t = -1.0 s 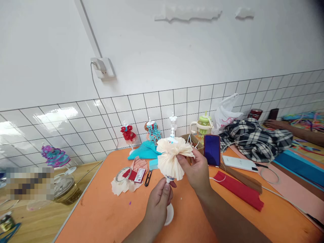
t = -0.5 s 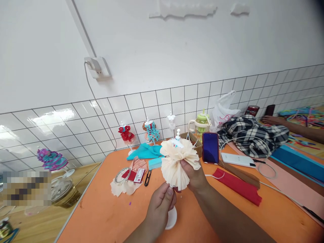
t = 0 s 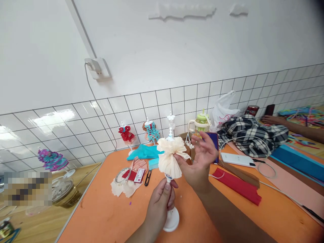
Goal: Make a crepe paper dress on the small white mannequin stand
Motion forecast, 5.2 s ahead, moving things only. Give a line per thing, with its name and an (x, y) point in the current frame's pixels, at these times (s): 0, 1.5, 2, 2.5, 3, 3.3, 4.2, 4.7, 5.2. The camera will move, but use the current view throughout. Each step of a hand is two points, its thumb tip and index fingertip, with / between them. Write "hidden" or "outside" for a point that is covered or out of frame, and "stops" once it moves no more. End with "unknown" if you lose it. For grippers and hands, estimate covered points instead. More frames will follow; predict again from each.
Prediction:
white mannequin stand with cream crepe dress: (171, 165) (173, 166) (162, 163) (155, 160) (142, 161) (146, 160) (164, 169) (166, 172) (168, 168)
left hand: (170, 183)/(176, 190) (172, 181)/(176, 186) (163, 179)/(169, 185) (157, 178)/(163, 179) (154, 175)/(156, 179) (153, 173)/(159, 175) (163, 179)/(166, 177) (164, 184)/(164, 185) (167, 178)/(170, 181)
right hand: (178, 156)/(200, 142) (178, 161)/(174, 161) (178, 165)/(172, 153) (170, 175)/(166, 154) (169, 183)/(156, 179) (173, 179)/(166, 164) unknown

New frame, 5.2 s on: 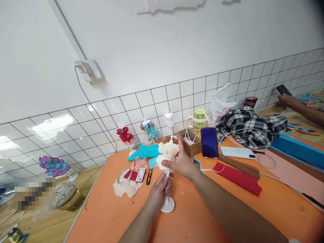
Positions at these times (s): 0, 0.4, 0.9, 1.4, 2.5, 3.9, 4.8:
white mannequin stand with cream crepe dress: (167, 165) (167, 165) (154, 174) (154, 184) (149, 178) (126, 186) (149, 189)
black thread snips: (149, 177) (149, 177) hidden hidden hidden (169, 190) (164, 179)
left hand: (167, 176)/(171, 178) (165, 179)/(170, 177) (156, 179)/(153, 162) (155, 171)/(162, 173) (153, 172)/(151, 167) (129, 172)/(134, 180) (157, 182)/(152, 181)
right hand: (164, 161)/(180, 135) (168, 152)/(176, 138) (153, 182)/(159, 145) (157, 167)/(163, 148) (172, 155)/(168, 146) (174, 188)/(172, 189) (168, 183)/(169, 185)

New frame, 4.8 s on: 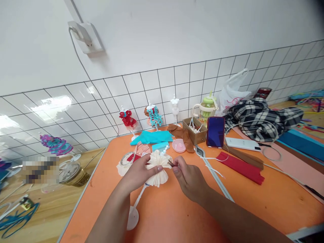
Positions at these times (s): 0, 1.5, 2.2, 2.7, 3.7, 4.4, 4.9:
white mannequin stand with cream crepe dress: (154, 172) (156, 175) (155, 177) (152, 170) (152, 156) (166, 140) (167, 139)
black thread snips: (171, 163) (171, 166) (171, 169) (187, 157) (188, 202) (179, 186) (180, 186)
left hand: (163, 166)/(157, 165) (165, 170)/(162, 164) (164, 173)/(163, 164) (158, 164)/(156, 158) (148, 152)/(151, 147) (163, 142)/(163, 132) (160, 142)/(159, 132)
right hand: (174, 167)/(175, 170) (172, 170)/(176, 172) (172, 171)/(177, 174) (184, 161)/(182, 155) (185, 199)/(184, 202) (180, 189)/(179, 191) (180, 189)/(179, 191)

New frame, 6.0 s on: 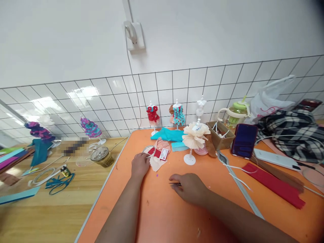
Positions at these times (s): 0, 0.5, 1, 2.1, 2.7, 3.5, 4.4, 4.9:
black thread snips: (176, 184) (156, 154) (165, 148) (168, 146) (186, 171) (219, 171) (219, 172) (212, 164)
small pink crepe paper strip: (163, 144) (163, 144) (163, 144) (158, 147) (176, 193) (209, 186) (225, 193) (225, 193)
thin white tape roll: (150, 153) (142, 146) (149, 150) stops
left hand: (149, 158)/(150, 156) (143, 152)/(145, 154) (154, 160)/(151, 156) (154, 159)/(152, 154) (166, 170)/(176, 162) (174, 180)/(170, 169) (186, 203)/(186, 182) (181, 199)/(184, 200)
right hand: (174, 182)/(172, 181) (155, 156)/(157, 153) (165, 148)/(163, 143) (167, 146)/(165, 143) (183, 172)/(180, 169) (216, 175)/(212, 164) (214, 172)/(208, 170) (210, 186)/(207, 181)

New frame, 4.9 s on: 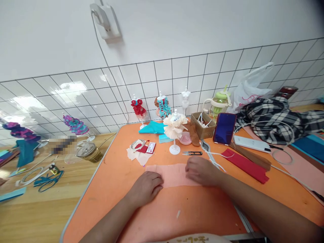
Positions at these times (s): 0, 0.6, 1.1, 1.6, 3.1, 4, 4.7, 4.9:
left hand: (161, 186)/(165, 186) (155, 183)/(159, 183) (152, 184)/(152, 182) (152, 177)/(152, 179) (190, 202)/(189, 176) unknown
right hand: (189, 172)/(187, 168) (193, 177)/(192, 183) (194, 175)/(192, 179) (194, 175)/(194, 178) (200, 172)/(199, 170) (204, 187)/(197, 172) (194, 198)/(187, 176) (194, 197)/(187, 176)

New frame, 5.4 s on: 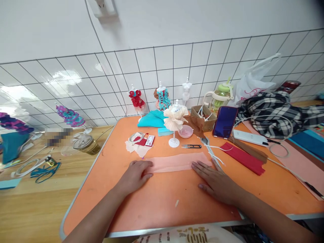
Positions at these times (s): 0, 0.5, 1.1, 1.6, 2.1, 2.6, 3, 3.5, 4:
left hand: (151, 174)/(153, 166) (150, 170)/(148, 174) (183, 212)/(189, 181) (171, 194)/(175, 169) (150, 166)/(148, 170) (149, 172)/(160, 168) (163, 180)/(165, 167) (160, 181)/(164, 166) (160, 184)/(165, 167)

